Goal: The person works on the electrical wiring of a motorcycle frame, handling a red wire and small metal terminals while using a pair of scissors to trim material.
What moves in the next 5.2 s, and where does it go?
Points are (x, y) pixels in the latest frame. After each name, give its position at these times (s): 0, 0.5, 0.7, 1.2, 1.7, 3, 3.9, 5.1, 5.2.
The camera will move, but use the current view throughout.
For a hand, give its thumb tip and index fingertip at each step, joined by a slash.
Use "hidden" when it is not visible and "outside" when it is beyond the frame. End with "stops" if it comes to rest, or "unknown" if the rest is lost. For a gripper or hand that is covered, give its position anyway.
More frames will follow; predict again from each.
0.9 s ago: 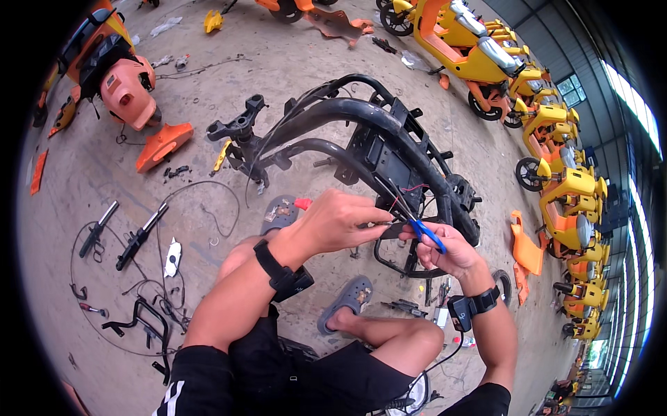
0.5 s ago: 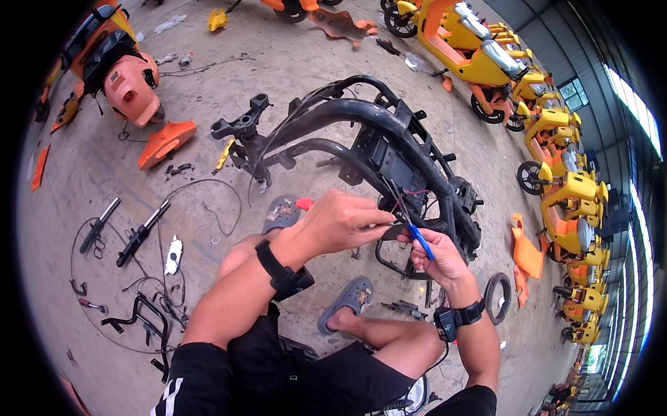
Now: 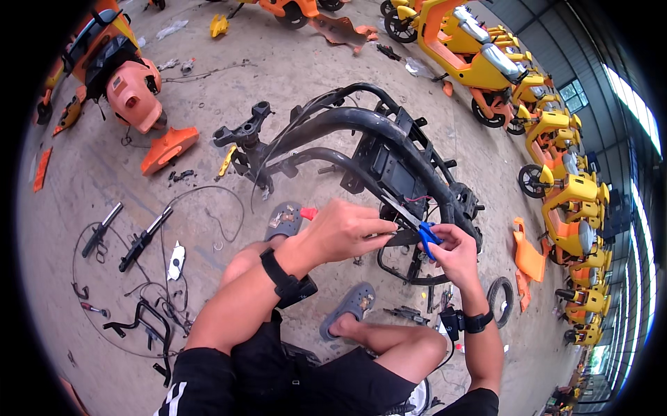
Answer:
blue-handled scissors: (419, 226) (419, 224) (415, 222) (414, 221) (413, 227) (323, 289) hidden (334, 307) (334, 307)
small metal terminal with thin wire: (397, 226) (395, 225) (394, 225) (396, 224) (397, 225) (314, 278) (341, 260) (339, 254) (339, 251)
left hand: (383, 236)/(393, 228) (382, 236)/(391, 228) (382, 237)/(391, 229) (385, 237)/(395, 229) (383, 237)/(394, 228) (324, 283)/(335, 269) (335, 245)/(343, 254) (340, 255)/(342, 264) (341, 256)/(343, 263)
right hand: (426, 244)/(429, 230) (427, 240)/(423, 229) (424, 238)/(420, 228) (424, 235)/(420, 227) (423, 245)/(411, 244) (322, 304)/(327, 308) (311, 277)/(311, 275) (349, 283)/(362, 272) (348, 283)/(361, 269)

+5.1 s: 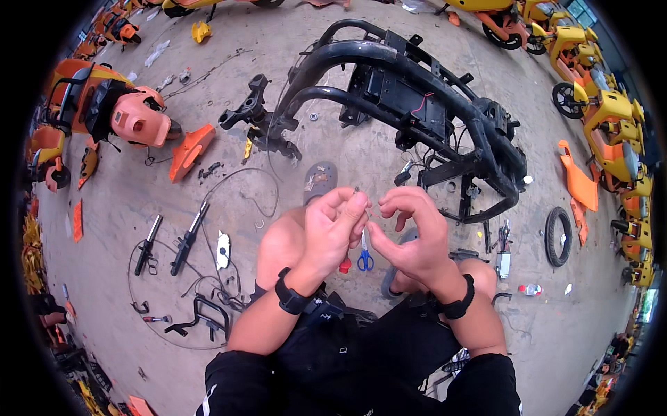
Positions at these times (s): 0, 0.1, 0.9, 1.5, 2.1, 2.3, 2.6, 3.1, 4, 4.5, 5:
small metal terminal with thin wire: (359, 192) (358, 189) (369, 201) (360, 197) (353, 191) (361, 197) (365, 195) (378, 198) (374, 195) (375, 199) (368, 193)
left hand: (359, 193)/(365, 203) (360, 193)/(367, 202) (371, 205)/(374, 210) (360, 199)/(364, 204) (354, 195)/(362, 202) (360, 198)/(369, 206) (361, 201)/(375, 196) (375, 208)/(375, 191) (372, 204)/(375, 192) (375, 211)/(370, 193) (363, 201)/(364, 191)
right hand: (376, 223)/(385, 206) (375, 223)/(384, 203) (376, 221)/(381, 196) (377, 222)/(380, 193) (392, 217)/(390, 197) (378, 219)/(378, 204) (388, 213)/(385, 204) (400, 197)/(389, 190) (398, 190)/(383, 168) (396, 192)/(380, 173) (391, 193)/(388, 179)

